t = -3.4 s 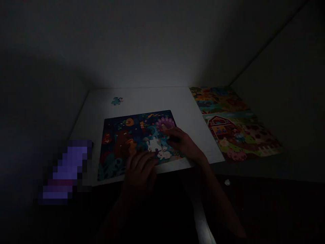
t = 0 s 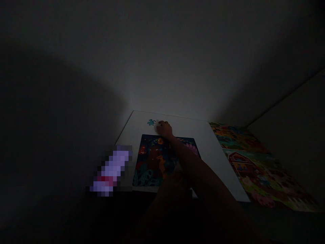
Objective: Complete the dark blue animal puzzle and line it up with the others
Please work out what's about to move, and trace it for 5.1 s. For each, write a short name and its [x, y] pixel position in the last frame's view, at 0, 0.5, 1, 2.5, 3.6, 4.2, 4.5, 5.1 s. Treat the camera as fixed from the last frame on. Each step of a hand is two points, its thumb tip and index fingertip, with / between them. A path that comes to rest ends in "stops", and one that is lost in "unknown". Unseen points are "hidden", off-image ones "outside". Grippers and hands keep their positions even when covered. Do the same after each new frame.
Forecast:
teal jigsaw piece: [151, 122] [151, 122] [157, 122] [186, 151] [183, 160] [181, 164] [177, 162] [176, 162]
left hand: [192, 192]/[192, 184] [189, 196]/[197, 184] [191, 191]/[192, 186] [192, 185]/[192, 183] [191, 186]/[192, 185] [188, 181]/[189, 179] [184, 176]/[185, 171] [183, 176]/[184, 169]
right hand: [158, 126]/[159, 123] [151, 123]/[155, 120] [157, 124]/[160, 122] [188, 153]/[187, 147] [185, 162]/[179, 157] [184, 164]/[178, 160] [183, 165]/[178, 161] [182, 167]/[177, 162]

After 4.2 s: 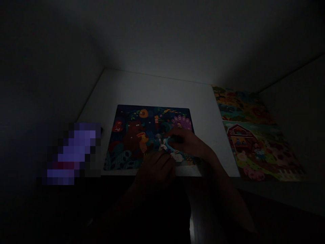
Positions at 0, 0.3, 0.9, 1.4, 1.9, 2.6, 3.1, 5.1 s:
dark blue animal puzzle: [153, 134] [153, 134] [153, 134] [153, 134] [153, 134] [153, 134] [153, 134] [148, 139]
teal jigsaw piece: [166, 142] [162, 140] [161, 140] [160, 141] [161, 140] [160, 140] [161, 140] hidden
left hand: [172, 165]/[174, 161] [167, 159]/[170, 152] [167, 158]/[169, 149] [167, 159]/[169, 149] [166, 159]/[169, 150] [167, 159]/[169, 152] [166, 158]/[169, 152] [127, 155]/[131, 144]
right hand: [170, 143]/[163, 139] [169, 144]/[162, 140] [168, 146]/[161, 140] [167, 146]/[162, 141] [169, 146]/[163, 138] [170, 143]/[164, 139] [170, 145]/[164, 139] [172, 152]/[175, 135]

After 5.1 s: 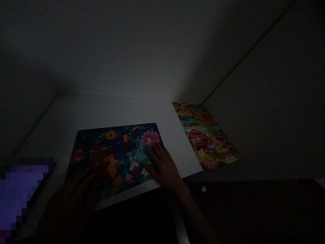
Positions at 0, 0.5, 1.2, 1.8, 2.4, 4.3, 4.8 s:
dark blue animal puzzle: [121, 161] [124, 157] [135, 155] [140, 155] [141, 155] [134, 155] [134, 155]
yellow safari animal puzzle: [194, 114] [194, 114] [194, 114] [194, 114] [194, 114] hidden [166, 111]
left hand: [97, 186]/[101, 172] [95, 188]/[108, 177] [124, 186]/[126, 167] [137, 183]/[130, 162] [137, 184]/[136, 165] [144, 181]/[149, 168] [144, 179]/[151, 165]
right hand: [147, 167]/[148, 150] [153, 170]/[155, 153] [165, 169]/[167, 154] [171, 168]/[175, 154] [173, 169]/[176, 155] unknown

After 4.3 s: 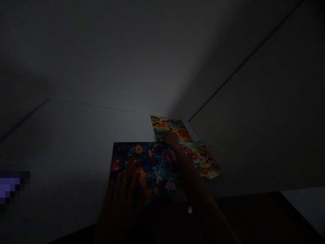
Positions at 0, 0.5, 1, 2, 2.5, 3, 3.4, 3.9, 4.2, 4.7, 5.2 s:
yellow safari animal puzzle: hidden [161, 128] [151, 126] [143, 125] [139, 125] stops
farm puzzle with red barn: [199, 159] [199, 159] [199, 159] [199, 159] [199, 159] [195, 153] [194, 150] [186, 139] [184, 133] [182, 129] [182, 130]
left hand: [135, 198]/[142, 183] [136, 196]/[144, 180] [140, 195]/[142, 178] [141, 194]/[140, 175] [145, 197]/[141, 176] [145, 197]/[140, 176] [143, 196]/[142, 178] [145, 197]/[142, 176] [143, 197]/[144, 176] [142, 198]/[145, 182] [144, 196]/[142, 176]

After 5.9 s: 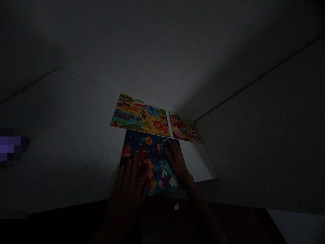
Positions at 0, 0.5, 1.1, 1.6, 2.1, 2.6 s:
dark blue animal puzzle: [154, 161] [167, 161] [182, 161] [193, 160] [198, 160] [194, 162]
left hand: [145, 182]/[149, 165] [166, 179]/[164, 164] [184, 177]/[179, 163] [195, 176]/[191, 163] [199, 174]/[194, 163] [178, 152]/[179, 142]
right hand: [166, 152]/[168, 142] [178, 151]/[180, 143] [190, 153]/[191, 146] [198, 153]/[199, 147] unknown

